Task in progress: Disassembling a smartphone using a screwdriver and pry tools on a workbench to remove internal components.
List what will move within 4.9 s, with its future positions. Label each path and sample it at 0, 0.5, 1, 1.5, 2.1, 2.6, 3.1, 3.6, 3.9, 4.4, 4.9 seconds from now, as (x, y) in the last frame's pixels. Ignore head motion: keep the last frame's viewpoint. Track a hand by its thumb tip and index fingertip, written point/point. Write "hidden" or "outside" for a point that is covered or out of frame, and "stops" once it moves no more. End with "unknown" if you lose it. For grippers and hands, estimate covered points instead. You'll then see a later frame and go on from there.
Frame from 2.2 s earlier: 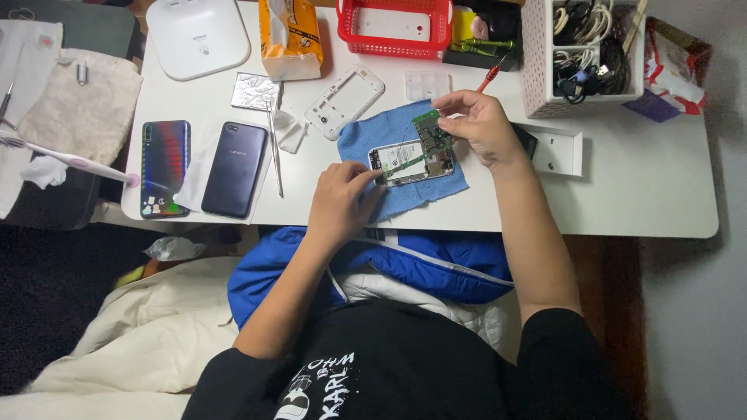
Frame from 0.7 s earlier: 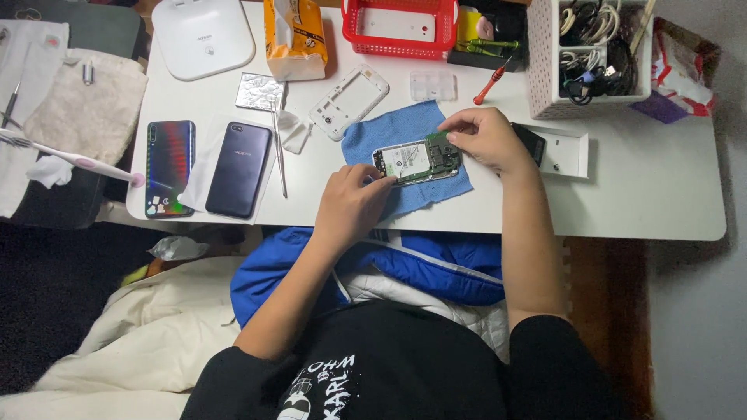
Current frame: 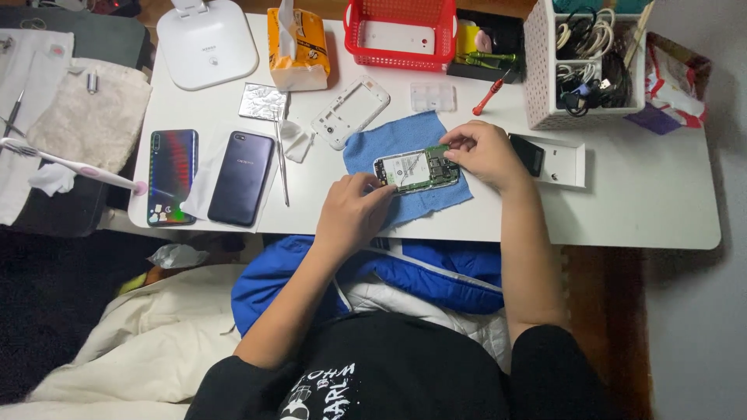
left hand: (383, 195)/(393, 189) (385, 196)/(393, 190) (386, 198)/(395, 190) (386, 199)/(396, 190) (389, 202)/(400, 190) (389, 201)/(396, 187) (393, 192)/(394, 191) stops
right hand: (446, 155)/(442, 142) (448, 158)/(443, 145) (447, 153)/(442, 144) (459, 168)/(452, 162) (450, 165)/(452, 155) (459, 160)/(454, 159) (465, 166)/(453, 157) (455, 176)/(453, 156) (459, 177)/(458, 157) stops

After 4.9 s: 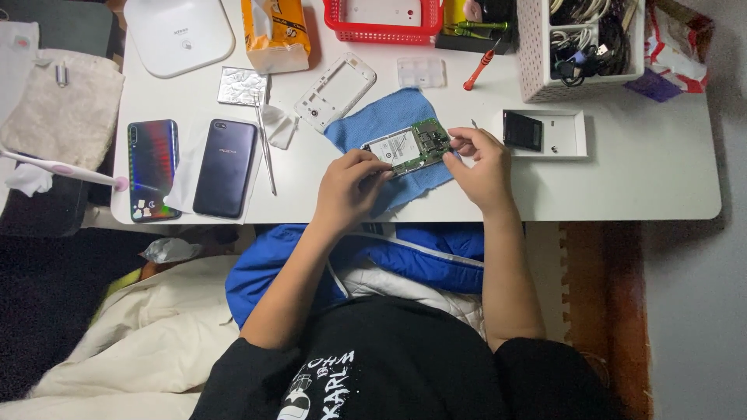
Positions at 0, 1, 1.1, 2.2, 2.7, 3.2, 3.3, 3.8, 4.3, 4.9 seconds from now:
left hand: (387, 172)/(391, 168) (380, 165)/(388, 158) (381, 165)/(388, 160) (383, 177)/(387, 178) (403, 172)/(405, 158) (435, 134)/(435, 123) (436, 134)/(435, 122) (439, 137)/(438, 123) stops
right hand: (448, 155)/(450, 135) (448, 159)/(445, 145) (448, 159)/(446, 145) (443, 157)/(444, 145) (445, 153)/(444, 136) (449, 173)/(441, 164) stops

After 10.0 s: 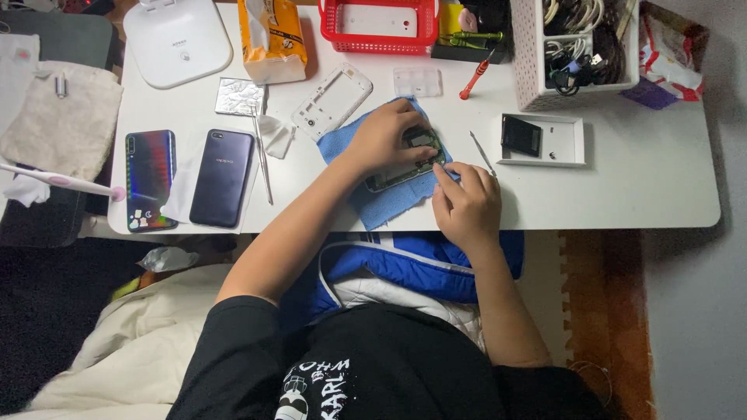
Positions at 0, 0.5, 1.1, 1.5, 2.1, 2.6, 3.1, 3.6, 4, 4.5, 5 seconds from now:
blue pry tool: (452, 174) (451, 172) (450, 172) (451, 172) (452, 172) (452, 173) (454, 172) (453, 171) (444, 180) (432, 190) (409, 193)
left hand: (432, 153)/(426, 129) (431, 154)/(424, 132) (432, 152)/(426, 130) (431, 153)/(426, 130) (434, 153)/(428, 130) (434, 157)/(426, 130) (437, 141)/(427, 130) (426, 137)/(426, 128) (423, 135)/(426, 127) (370, 179)/(376, 157) (370, 188)/(379, 178)
right hand: (440, 183)/(435, 168) (440, 183)/(435, 168) (443, 185)/(435, 169) (442, 185)/(434, 168) (445, 184)/(436, 168) (445, 185)/(436, 170) (446, 183)/(439, 168) (443, 181)/(435, 164) (449, 179)/(444, 160) (423, 199)/(413, 186) (401, 207)/(391, 190)

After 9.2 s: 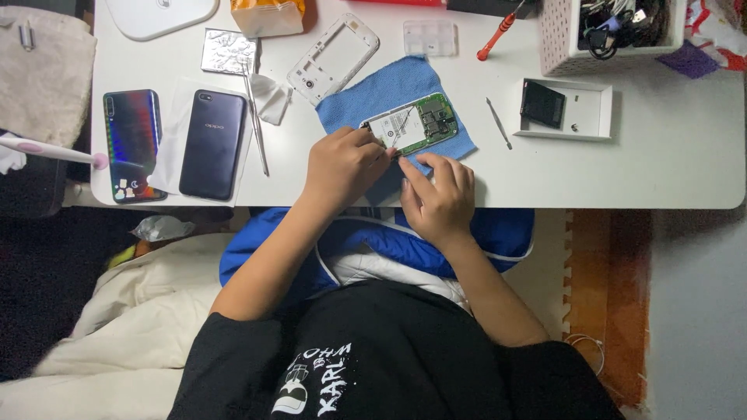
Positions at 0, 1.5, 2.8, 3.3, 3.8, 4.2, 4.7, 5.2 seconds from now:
left hand: (384, 154)/(380, 156) (386, 163)/(396, 154) (383, 176)/(397, 162) (384, 175)/(395, 160) stops

